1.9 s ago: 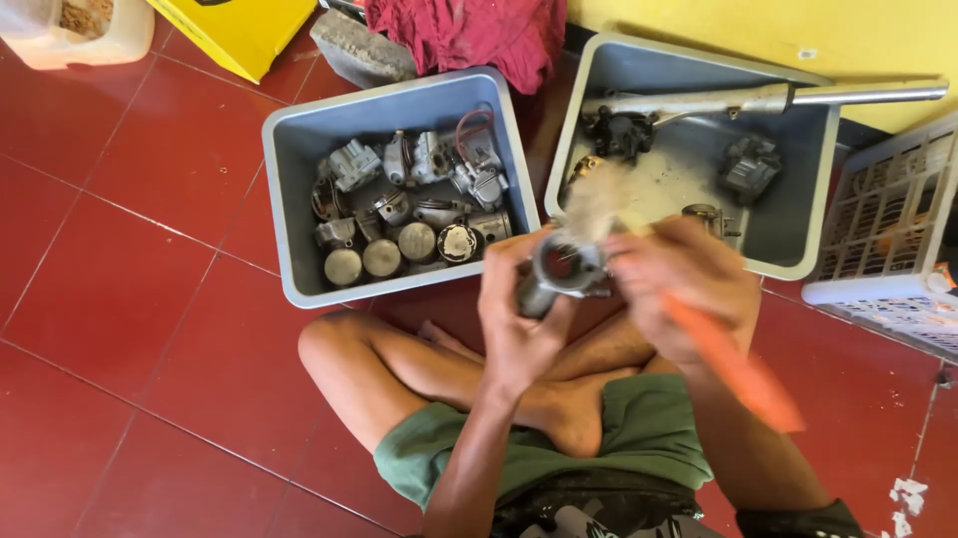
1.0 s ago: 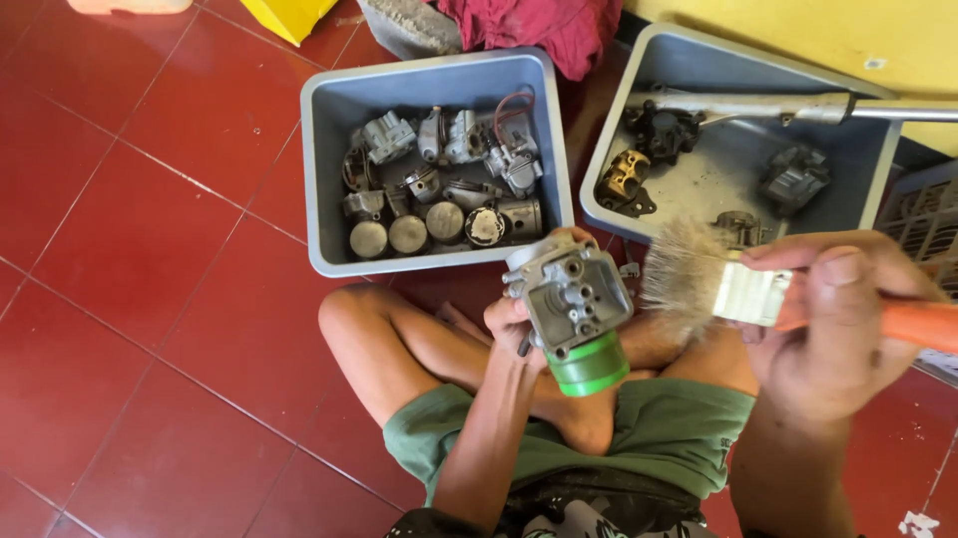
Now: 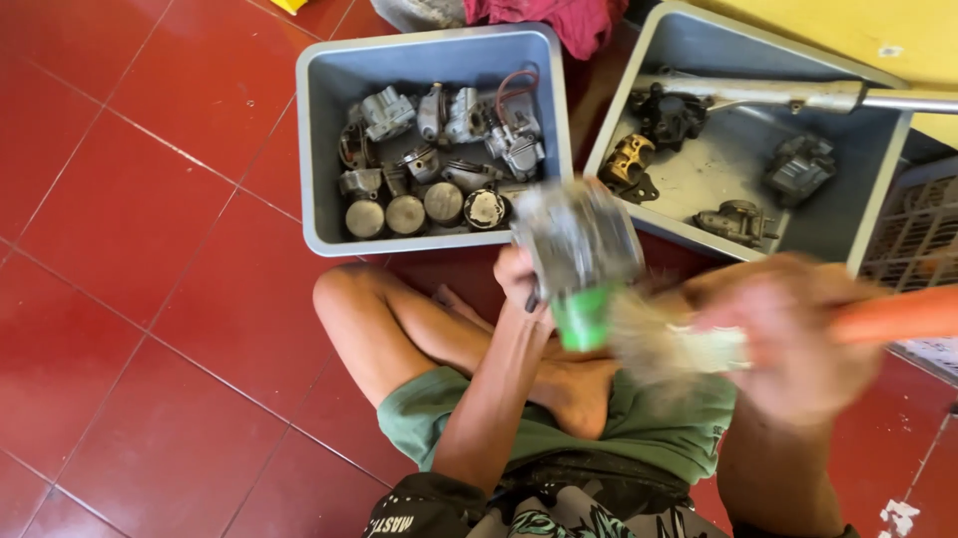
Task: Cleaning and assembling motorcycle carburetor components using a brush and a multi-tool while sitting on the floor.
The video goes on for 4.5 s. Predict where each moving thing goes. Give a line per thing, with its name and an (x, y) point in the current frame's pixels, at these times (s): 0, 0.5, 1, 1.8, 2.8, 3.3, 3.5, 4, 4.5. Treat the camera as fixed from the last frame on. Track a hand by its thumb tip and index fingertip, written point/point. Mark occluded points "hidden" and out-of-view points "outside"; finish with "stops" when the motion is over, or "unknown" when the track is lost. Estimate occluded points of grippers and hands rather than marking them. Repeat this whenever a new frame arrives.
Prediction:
orange-handled paintbrush: (801, 332) (791, 296) (795, 296) (843, 288) (833, 270) (775, 234) (770, 252) (679, 304) (756, 269)
carburetor with green intake ring: (578, 254) (548, 234) (562, 227) (598, 232) (600, 218) (609, 189) (584, 189) (589, 195) (580, 203)
left hand: (542, 256)/(590, 193) (565, 218)/(575, 162) (564, 249)/(606, 170) (633, 230)/(636, 261) (562, 201)/(623, 166) (575, 183)/(586, 177) (557, 184)/(558, 163) (541, 225)/(542, 174) (534, 231)/(529, 170)
right hand: (740, 297)/(725, 319) (790, 242)/(759, 250) (800, 239)/(764, 251) (869, 224)/(803, 241) (853, 207)/(798, 227) (755, 184)/(721, 196) (753, 215)/(710, 237) (599, 257)/(588, 285) (717, 212)/(679, 214)

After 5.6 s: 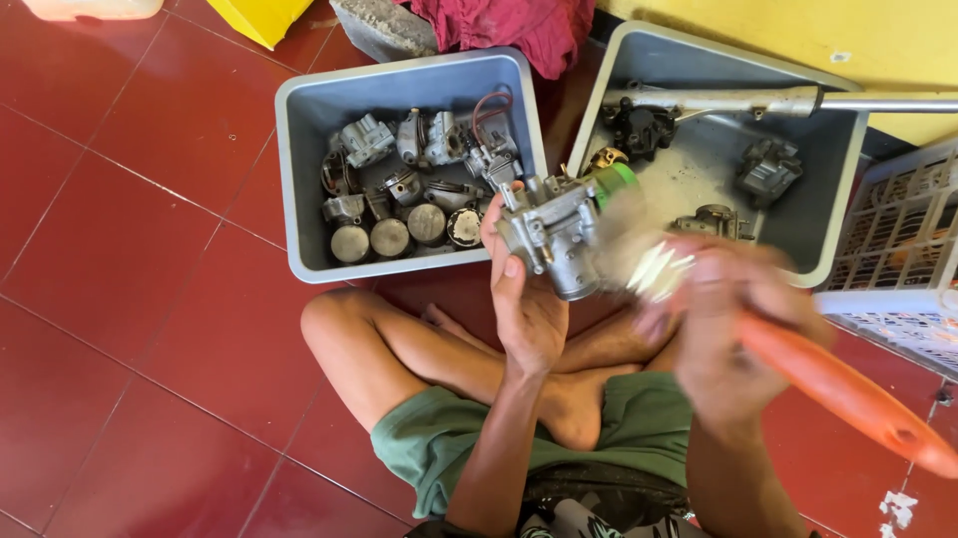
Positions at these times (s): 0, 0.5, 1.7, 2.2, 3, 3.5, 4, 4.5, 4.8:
orange-handled paintbrush: (748, 329) (753, 322) (643, 340) (719, 324) (723, 300) (758, 301) (745, 299) (737, 321) (718, 303)
carburetor with green intake ring: (561, 227) (541, 210) (535, 209) (533, 224) (540, 209) (543, 208) (549, 203) (549, 234) (538, 231)
left hand: (515, 261)/(511, 190) (496, 250)/(490, 196) (507, 257)/(587, 211) (529, 231)/(575, 220) (507, 233)/(554, 208) (513, 246)/(592, 217) (524, 237)/(570, 198) (523, 221)/(559, 222) (530, 232)/(558, 216)
right hand: (713, 267)/(701, 266) (717, 272)/(678, 287) (592, 295)/(571, 299) (662, 284)/(643, 289) (680, 254)/(650, 274) (713, 268)/(707, 260) (701, 238)/(664, 247) (693, 250)/(662, 256) (630, 270)/(610, 284)

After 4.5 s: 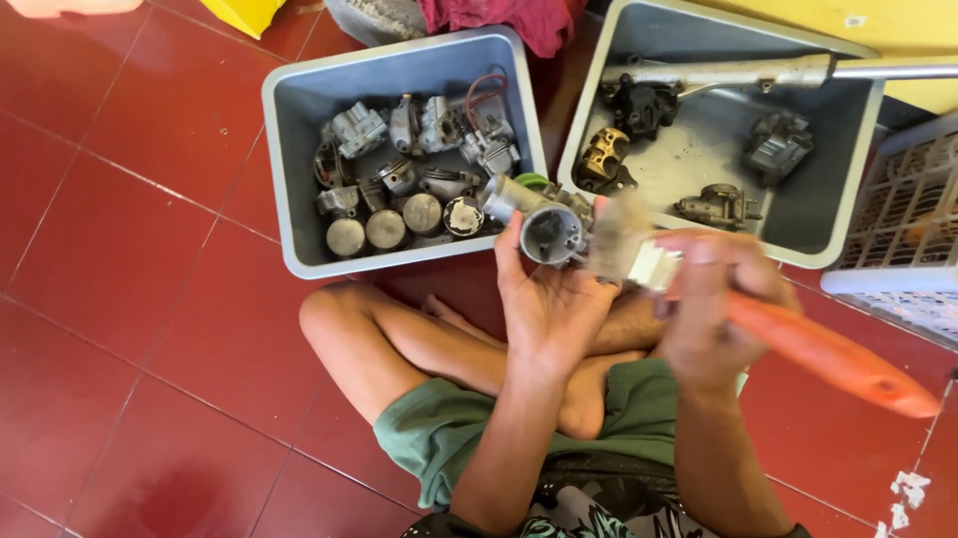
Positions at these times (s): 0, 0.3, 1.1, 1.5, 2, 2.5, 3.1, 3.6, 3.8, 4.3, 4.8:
orange-handled paintbrush: (741, 311) (721, 291) (839, 300) (760, 289) (853, 305) (781, 321) (831, 200) (740, 127) (740, 149) (770, 169) (764, 140)
carburetor with green intake ring: (545, 221) (534, 218) (544, 213) (581, 227) (600, 262) (624, 278) (745, 189) (687, 151) (685, 168) (703, 177) (711, 168)
left hand: (518, 209)/(556, 208) (525, 220)/(554, 202) (571, 246)/(514, 218) (562, 265)/(578, 259) (576, 279)/(586, 304) (627, 312)/(612, 278) (630, 351)/(609, 310) (612, 347)/(622, 338) (605, 350)/(613, 350) stops
right hand: (694, 236)/(662, 242) (628, 259)/(607, 274) (836, 258)/(781, 255) (691, 241)/(715, 251) (835, 236)/(785, 258) (745, 288)/(734, 297) (772, 181)/(815, 159) (707, 134)/(724, 127) (706, 149)/(721, 138) (731, 168)/(746, 164) (738, 149)/(740, 152)

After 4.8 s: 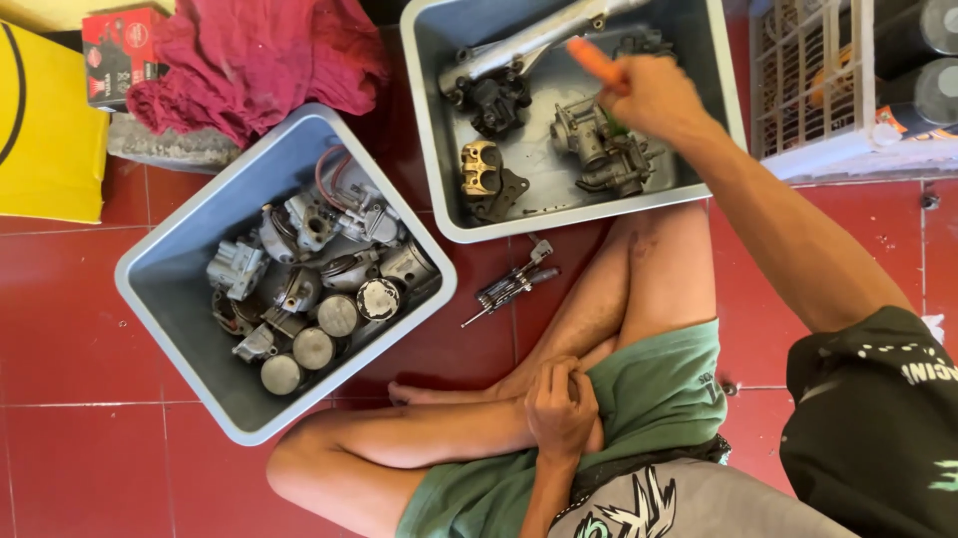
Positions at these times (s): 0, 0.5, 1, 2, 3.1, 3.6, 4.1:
orange-handled paintbrush: (621, 82) (491, 151) (513, 132) (683, 292) (570, 361) (521, 399) (638, 324)
gold brake caliper: (485, 175) (479, 177) (494, 169) (353, 416) (380, 395) (389, 375) (380, 383)
left hand: (568, 371)/(578, 369) (570, 375)/(577, 372) (561, 371)/(571, 373) (323, 459)/(338, 353) (308, 438)/(331, 345) (344, 415)/(337, 360) (354, 432)/(353, 362)
right hand: (602, 103)/(606, 103) (458, 177)/(493, 161) (472, 168)/(508, 149) (689, 244)/(618, 182) (562, 358)/(501, 296) (463, 377)/(449, 368) (620, 300)/(563, 282)

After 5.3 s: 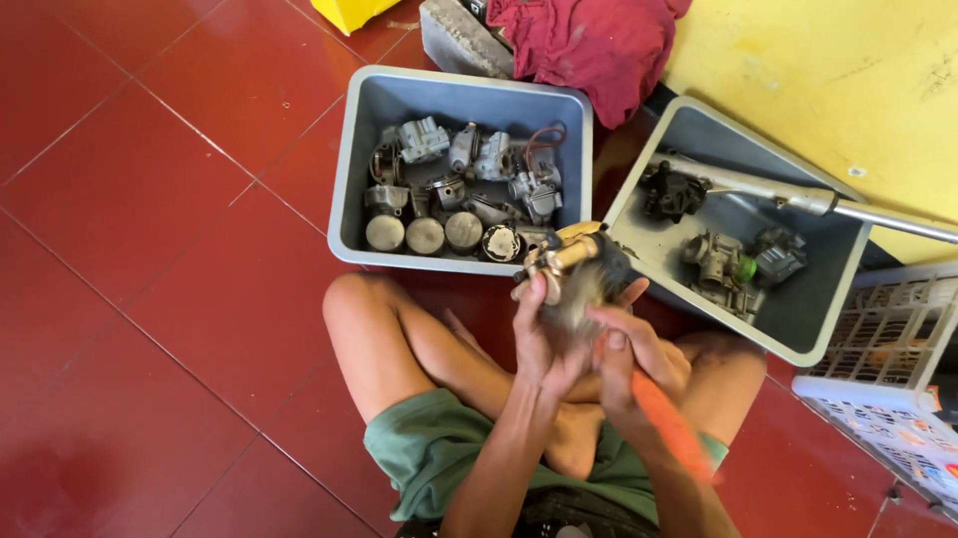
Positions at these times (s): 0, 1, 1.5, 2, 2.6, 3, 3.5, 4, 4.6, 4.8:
orange-handled paintbrush: (636, 381) (701, 365) (721, 352) (745, 345) (780, 342) (770, 366) (723, 381) (657, 379) (792, 345) (753, 320)
gold brake caliper: (572, 269) (571, 274) (585, 301) (596, 339) (550, 310) (552, 313) (535, 314) (536, 311) (568, 310) (582, 319)
left hand: (540, 278)/(578, 251) (541, 312)/(520, 239) (513, 306)/(541, 247) (559, 353)/(594, 282) (506, 281)/(555, 245) (512, 282)/(570, 248) (516, 282)/(568, 243) (514, 275)/(559, 235) (522, 274)/(575, 234) (534, 271)/(600, 250)
right hand: (617, 336)/(592, 321) (677, 322)/(653, 305) (671, 320)/(657, 312) (690, 308)/(659, 323) (741, 311)/(708, 302) (711, 321)/(679, 303) (675, 341)/(650, 322) (623, 347)/(604, 348) (733, 310)/(693, 306) (732, 277)/(706, 307)

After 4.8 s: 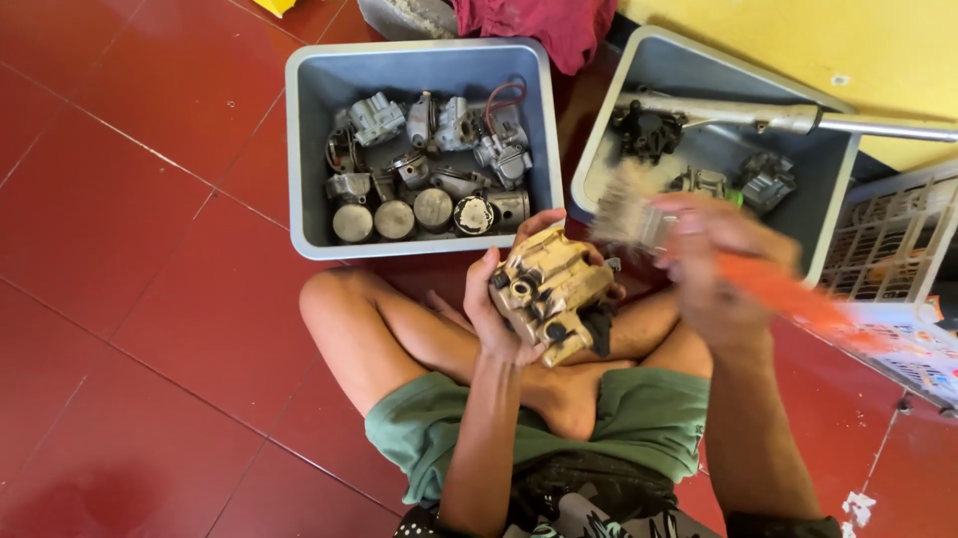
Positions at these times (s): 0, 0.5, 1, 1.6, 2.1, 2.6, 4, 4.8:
orange-handled paintbrush: (726, 269) (757, 269) (656, 254) (651, 339) (701, 328) (658, 311) (751, 322) (717, 364)
gold brake caliper: (551, 291) (550, 263) (540, 260) (559, 255) (558, 252) (570, 257) (569, 320) (554, 304)
left hand: (494, 250)/(561, 216) (481, 251)/(544, 201) (487, 260)/(520, 197) (613, 305)/(513, 219) (606, 277)/(515, 224) (603, 278)/(527, 225) (559, 385)/(572, 222) (556, 361)/(558, 213)
right hand: (699, 226)/(677, 262) (710, 220)/(676, 236) (614, 222)/(588, 225) (593, 302)/(592, 295) (600, 310)/(600, 312) (618, 283)/(617, 299) (682, 259)/(656, 283) (600, 311)/(609, 310)

